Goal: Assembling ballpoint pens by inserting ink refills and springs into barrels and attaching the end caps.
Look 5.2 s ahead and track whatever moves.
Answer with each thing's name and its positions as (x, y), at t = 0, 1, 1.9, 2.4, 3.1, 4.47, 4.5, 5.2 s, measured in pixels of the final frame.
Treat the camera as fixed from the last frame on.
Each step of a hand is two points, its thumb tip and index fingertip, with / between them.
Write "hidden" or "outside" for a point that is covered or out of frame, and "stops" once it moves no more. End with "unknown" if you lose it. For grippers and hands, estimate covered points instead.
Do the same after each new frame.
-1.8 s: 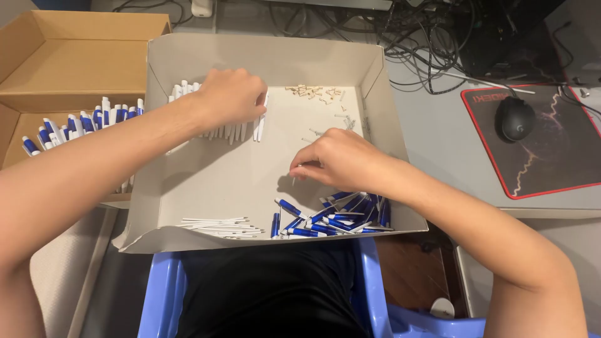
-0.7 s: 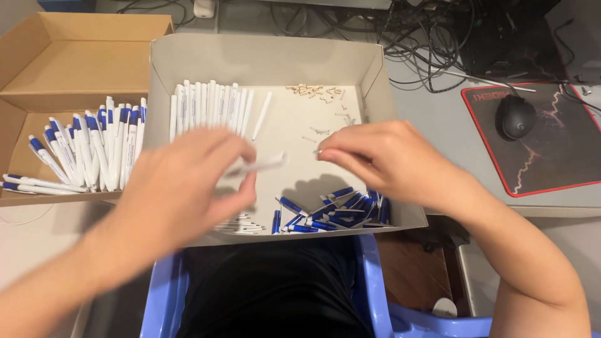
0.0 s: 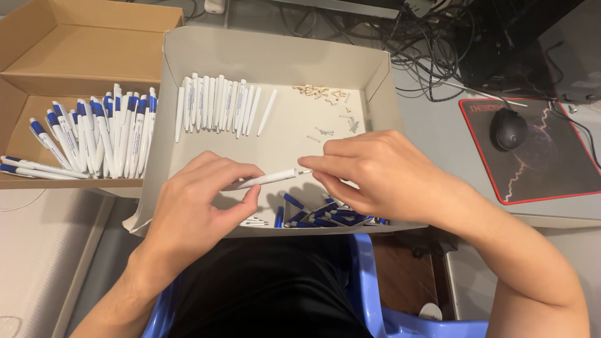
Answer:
white pen barrel: (260, 180) (261, 187) (252, 180) (255, 190) (257, 193) stops
small tan click insert: hidden hidden hidden hidden (307, 88) (272, 175) stops
left hand: (257, 190)/(262, 180) (264, 195)/(271, 178) (251, 193)/(248, 187) (254, 200)/(252, 192) (255, 201)/(252, 196) (256, 208)/(254, 194) stops
right hand: (320, 173)/(305, 165) (319, 163)/(282, 161) (326, 118)/(323, 118) (318, 97)/(323, 99) (316, 90)/(321, 96) (280, 176)/(276, 174) stops

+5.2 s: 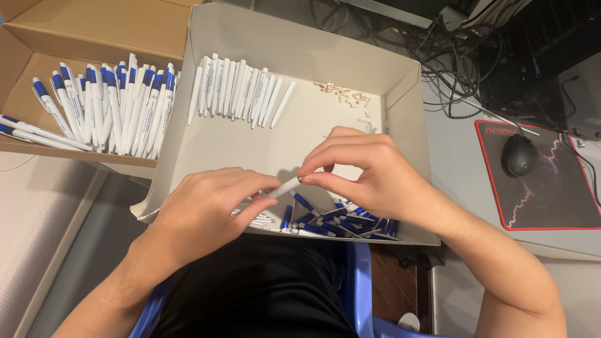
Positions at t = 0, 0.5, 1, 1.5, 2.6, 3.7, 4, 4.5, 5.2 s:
white pen barrel: (275, 192) (276, 192) (277, 191) (277, 189) (253, 157) (277, 174) stops
small tan click insert: (300, 178) (300, 178) (299, 177) (298, 174) (287, 136) (320, 163) (320, 163) (320, 156) (322, 169)
blue pen cap with white clip: (303, 201) (303, 201) (303, 201) (303, 201) (348, 137) (351, 156) (350, 164) (350, 156) (346, 166)
left hand: (270, 204)/(273, 190) (270, 203)/(272, 191) (271, 202)/(274, 189) (271, 202)/(275, 188) (248, 172)/(253, 154) (267, 181)/(278, 169) (266, 180)/(279, 166) stops
right hand: (305, 181)/(301, 179) (304, 185)/(298, 172) (303, 183)/(301, 177) (307, 173)/(300, 163) (367, 130)/(364, 127) (376, 152)/(373, 145) (380, 150)/(370, 150) (349, 171)/(336, 151) (348, 170)/(333, 163)

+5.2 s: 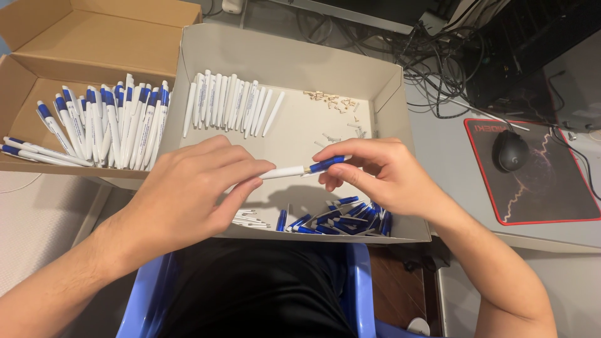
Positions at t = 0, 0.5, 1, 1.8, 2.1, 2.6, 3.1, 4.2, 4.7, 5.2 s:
white pen barrel: (269, 174) (274, 171) (286, 166) (284, 170) (285, 170) (280, 169) (282, 172) (281, 171) (282, 181) (281, 179)
blue pen cap with white clip: (328, 164) (325, 169) (332, 165) (327, 169) (328, 169) (325, 169) (327, 173) (325, 172) (324, 180) (323, 178)
left hand: (254, 182)/(269, 169) (267, 183)/(271, 171) (252, 188)/(300, 162) (311, 184)/(305, 165) (313, 177)/(298, 164) (309, 178)/(292, 169) (310, 182)/(302, 163) (305, 175)/(300, 172) (305, 189)/(309, 171) (300, 184)/(301, 179)
right hand: (331, 168)/(318, 163) (325, 176)/(308, 164) (329, 173)/(319, 167) (324, 163)/(320, 189) (326, 157)/(328, 196) (333, 179)/(323, 162) (333, 178)/(324, 168) (328, 179)/(319, 167) (331, 174)/(331, 194) (331, 184)/(320, 173)

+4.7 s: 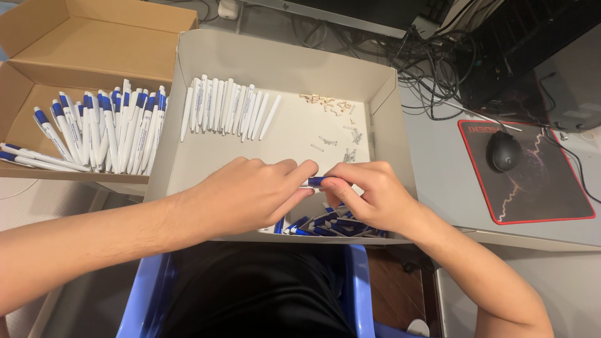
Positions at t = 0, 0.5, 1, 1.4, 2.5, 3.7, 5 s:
left hand: (301, 191)/(305, 173) (296, 186)/(298, 181) (299, 193)/(301, 182) (300, 193)/(297, 186) (302, 198)/(302, 184) (296, 195)/(291, 187) (292, 193)/(292, 182)
right hand: (326, 176)/(327, 196) (328, 185)/(316, 175) (329, 179)/(336, 205) (322, 191)/(312, 177) (327, 186)/(327, 198) (332, 181)/(344, 213) (328, 182)/(325, 198)

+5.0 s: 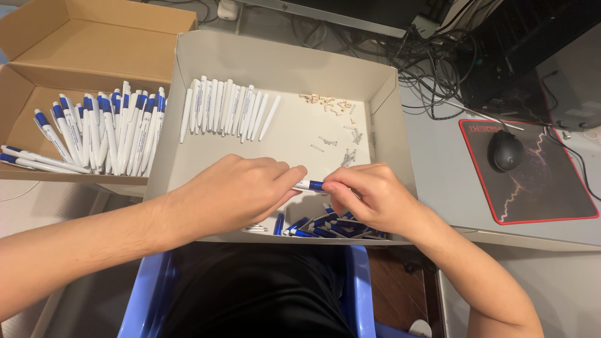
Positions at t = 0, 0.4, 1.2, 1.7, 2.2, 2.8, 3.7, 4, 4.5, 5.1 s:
white pen barrel: (280, 184) (279, 183) (268, 155) (107, 81) (89, 108) (101, 130) hidden hidden hidden hidden
blue pen cap with white clip: (322, 186) (320, 186) (307, 153) (96, 14) (71, 52) (99, 80) hidden hidden hidden hidden
thin white ink refill: hidden hidden hidden hidden hidden hidden hidden hidden (229, 215) (260, 173)
left hand: (292, 193)/(292, 182) (296, 193)/(292, 179) (267, 168)/(278, 149) (102, 47)/outside (84, 76)/(69, 41) (107, 93)/(92, 67) (132, 88)/(123, 81) (214, 193)/(206, 197) (207, 214)/(210, 211) (244, 176)/(241, 177)
right hand: (327, 182)/(324, 198) (325, 191)/(315, 184) (327, 188)/(323, 187) (340, 177)/(340, 185) (351, 162)/(351, 168) (346, 172)/(350, 175) (343, 175)/(348, 177) (343, 174)/(347, 176) (345, 175)/(342, 175) (329, 152)/(325, 146)

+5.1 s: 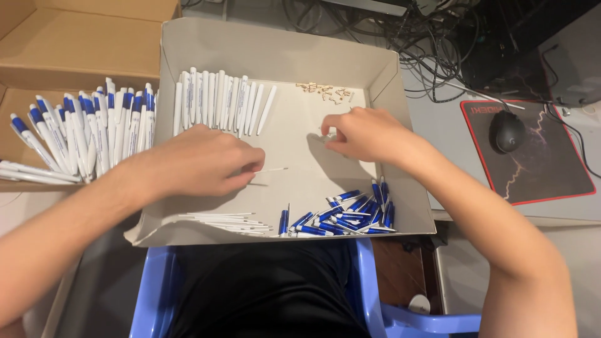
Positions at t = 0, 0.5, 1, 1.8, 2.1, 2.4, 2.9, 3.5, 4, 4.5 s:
thin white ink refill: (263, 171) (268, 163) (279, 158) (278, 158) (278, 160) (276, 157) (275, 158) (271, 145) (270, 142) (268, 139)
small metal spring: (322, 139) (319, 137) (325, 142) (311, 148) (309, 150) (302, 147) (294, 150) (283, 133) (281, 131) (277, 129)
white pen barrel: (267, 110) (267, 110) (267, 110) (267, 110) (267, 110) (267, 110) (267, 110) (267, 110) (276, 109) (305, 103)
left hand: (247, 176)/(244, 176) (252, 172)/(251, 170) (263, 165)/(267, 161) (263, 164)/(271, 159) (263, 165)/(269, 161) (263, 164)/(271, 157) (262, 164)/(271, 158) (260, 153)/(275, 143) (259, 151)/(267, 147) (258, 150)/(269, 141)
right hand: (332, 144)/(327, 138) (327, 144)/(327, 142) (328, 137)/(334, 148) (324, 141)/(335, 152) (323, 141)/(334, 151) (317, 141)/(326, 151) (313, 139)/(319, 144) (299, 88)/(293, 116) (289, 125)/(279, 117) (309, 109)/(295, 96)

